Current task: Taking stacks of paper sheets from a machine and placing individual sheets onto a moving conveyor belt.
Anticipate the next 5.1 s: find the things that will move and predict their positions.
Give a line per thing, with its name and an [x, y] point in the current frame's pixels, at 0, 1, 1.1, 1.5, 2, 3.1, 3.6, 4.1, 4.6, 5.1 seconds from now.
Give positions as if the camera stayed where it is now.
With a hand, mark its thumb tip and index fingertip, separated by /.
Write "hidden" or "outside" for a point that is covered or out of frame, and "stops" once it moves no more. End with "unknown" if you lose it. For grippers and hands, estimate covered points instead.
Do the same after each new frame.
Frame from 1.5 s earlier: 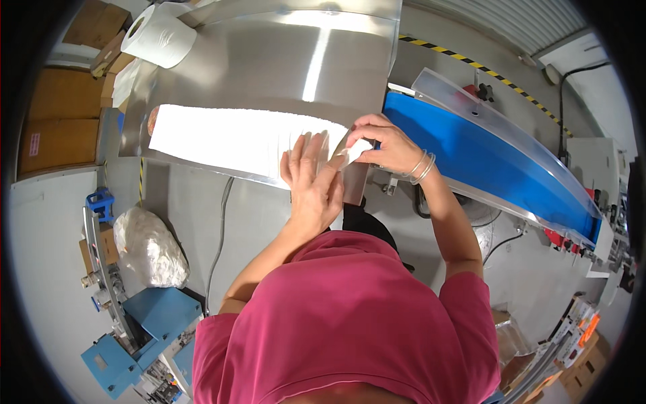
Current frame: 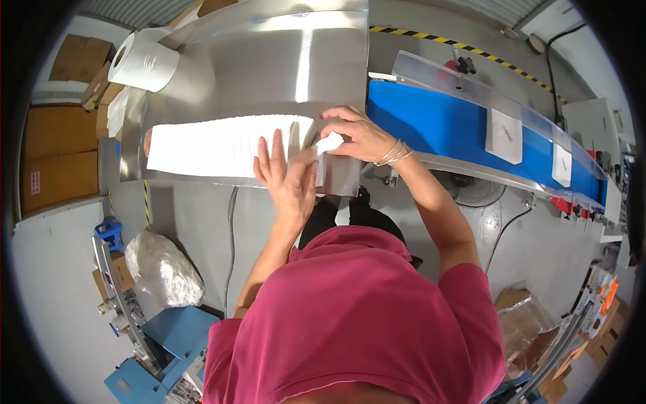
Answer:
white folded paper sheet: [328, 144] [522, 147] [522, 147] [522, 147] [522, 147] [522, 147] hidden hidden hidden hidden
white folded paper sheet: hidden [364, 132] [407, 116] [486, 135] [486, 135] [486, 135] [486, 135] hidden hidden hidden
white folded paper sheet: hidden hidden hidden [275, 167] [422, 115] [569, 183] [569, 183] [569, 183] hidden hidden
white folded paper sheet: hidden hidden hidden hidden hidden [185, 188] [420, 113] [541, 165] stops
white folded paper sheet: hidden hidden hidden hidden hidden hidden hidden [293, 148] [444, 120] [444, 120]
white folded paper sheet: hidden hidden hidden hidden hidden hidden hidden hidden [137, 171] [370, 115]
left hand: [309, 165]/[305, 147] [288, 165]/[280, 146] [288, 166]/[284, 148] [293, 168]/[292, 152] [277, 166]/[274, 148] [278, 166]/[279, 154] [268, 162]/[263, 147] [262, 158]/[253, 141] [263, 161]/[262, 147] [251, 160]/[244, 143]
right hand: [332, 147]/[325, 125] [381, 111]/[383, 107] [421, 100]/[429, 102] [338, 149]/[334, 119] [438, 105]/[456, 105] [337, 144]/[334, 106] [443, 112]/[464, 107] [315, 135]/[313, 118] [360, 124]/[366, 96] [405, 120]/[415, 107]

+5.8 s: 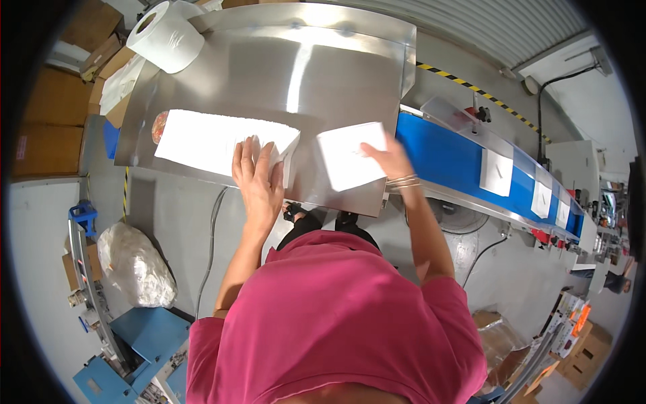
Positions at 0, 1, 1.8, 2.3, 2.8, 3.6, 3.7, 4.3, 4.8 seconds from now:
white folded paper sheet: [353, 156] [544, 206] [544, 206] [544, 206] [544, 206] hidden hidden hidden hidden
white folded paper sheet: hidden [415, 144] [519, 196] [519, 196] [519, 196] [519, 196] [519, 196] hidden hidden
white folded paper sheet: hidden hidden [374, 144] [546, 201] stops
white folded paper sheet: hidden hidden hidden [277, 153] [412, 143] [507, 179] stops
white folded paper sheet: hidden hidden hidden hidden hidden [366, 144] [386, 143] [484, 170] [484, 170]
white folded paper sheet: hidden hidden hidden hidden hidden hidden hidden [217, 138] [424, 144]
left hand: [278, 166]/[271, 146] [269, 163]/[268, 146] [262, 162]/[259, 142] [267, 166]/[270, 151] [255, 159]/[254, 141] [246, 156]/[243, 140] [244, 157]/[242, 142] [259, 160]/[258, 149] [240, 156]/[239, 141]
right hand: [362, 145]/[365, 141] [427, 137]/[433, 139] [391, 137]/[399, 139] [334, 154]/[337, 125] [428, 138]/[433, 141] [384, 135]/[387, 139] [405, 134]/[407, 142] [281, 160]/[276, 135] [443, 141]/[451, 142]

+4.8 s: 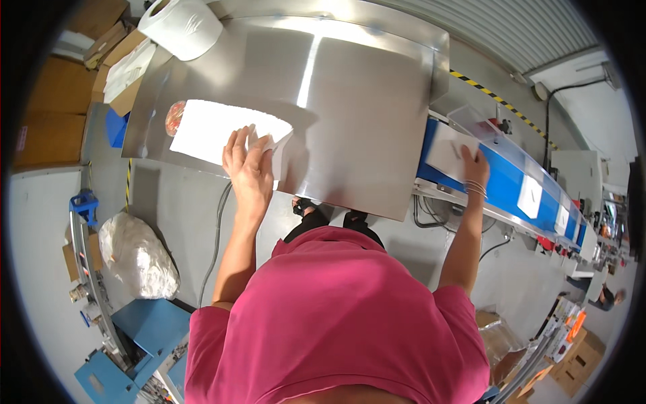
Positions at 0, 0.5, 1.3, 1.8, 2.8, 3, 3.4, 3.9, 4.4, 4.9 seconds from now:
white folded paper sheet: [451, 153] [553, 214] [553, 214] [553, 214] hidden hidden hidden hidden hidden hidden
white folded paper sheet: hidden [300, 146] [565, 220] [565, 220] [565, 220] [565, 220] hidden hidden hidden hidden
white folded paper sheet: hidden hidden [267, 142] [389, 148] [529, 193] [529, 193] [529, 193] [529, 193] hidden hidden
white folded paper sheet: hidden hidden hidden hidden [357, 140] [446, 151] [523, 193] stops
white folded paper sheet: hidden hidden hidden hidden hidden hidden [201, 134] [404, 143] [548, 211] [548, 211]
left hand: [266, 153]/[267, 138] [281, 157]/[281, 140] [263, 153]/[265, 142] [247, 150]/[246, 133] [240, 146]/[237, 128] [238, 147]/[240, 131] [248, 149]/[251, 138] [231, 148]/[233, 131] [236, 148]/[242, 136] [236, 150]/[244, 140]
right hand: [463, 147]/[469, 149] [302, 154]/[300, 129] [353, 145]/[360, 118] [404, 137]/[403, 139] [376, 136]/[384, 130] [458, 148]/[464, 152] [309, 146]/[306, 121] [425, 139]/[425, 141] [363, 134]/[370, 115] [274, 145]/[272, 122]

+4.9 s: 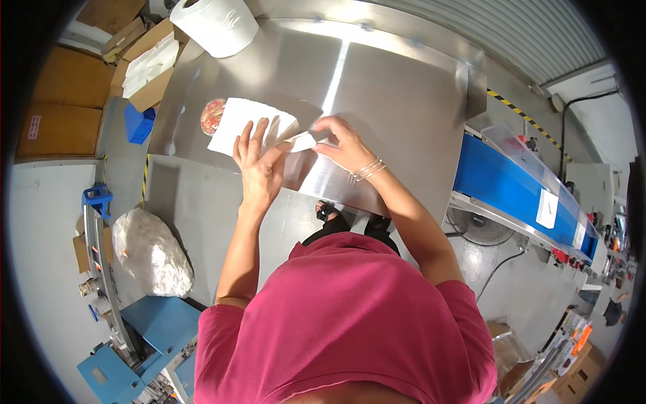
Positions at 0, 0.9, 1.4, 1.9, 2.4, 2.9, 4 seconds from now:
stack of white paper sheets: [250, 128] [250, 128] [250, 128] [250, 128] [250, 128] [267, 134] [430, 170]
white folded paper sheet: [301, 142] [495, 171] [556, 208] [556, 208] [556, 208] [556, 208] hidden
white folded paper sheet: hidden hidden [301, 136] [486, 164] [535, 196] stops
white folded paper sheet: hidden hidden hidden hidden [280, 137] [438, 162] [568, 223]
left hand: [278, 155]/[287, 144] [262, 147]/[265, 132] [279, 147]/[282, 132] [253, 149]/[257, 133] [268, 149]/[271, 136] [250, 146]/[235, 117] [396, 193]/[407, 182]
right hand: [315, 152]/[314, 128] [505, 166]/[515, 174] [302, 144]/[300, 121] [496, 159]/[507, 163] [301, 142]/[298, 119] [440, 147]/[444, 147] [420, 190]/[428, 166]

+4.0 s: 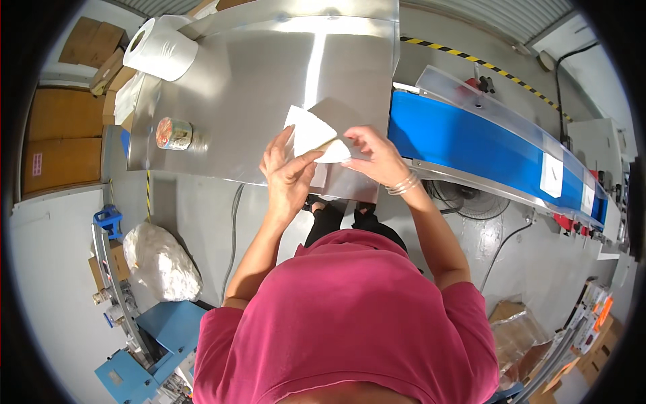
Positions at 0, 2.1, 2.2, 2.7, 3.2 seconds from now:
stack of white paper sheets: [307, 133] [290, 120] [284, 122] [272, 120] [272, 122]
white folded paper sheet: [333, 151] [568, 189] [568, 189] [568, 189] hidden
white folded paper sheet: hidden [317, 134] [339, 138] [490, 147] [490, 147]
white folded paper sheet: hidden hidden hidden [302, 130] [335, 130]
left hand: [314, 167]/[319, 154] [301, 151]/[303, 135] [290, 150]/[290, 131] [283, 148]/[287, 130] [268, 143]/[268, 132]
right hand: [346, 161]/[349, 134] [326, 140]/[323, 116] [353, 130]/[356, 116] [429, 130]/[441, 110] [345, 123]/[351, 113]

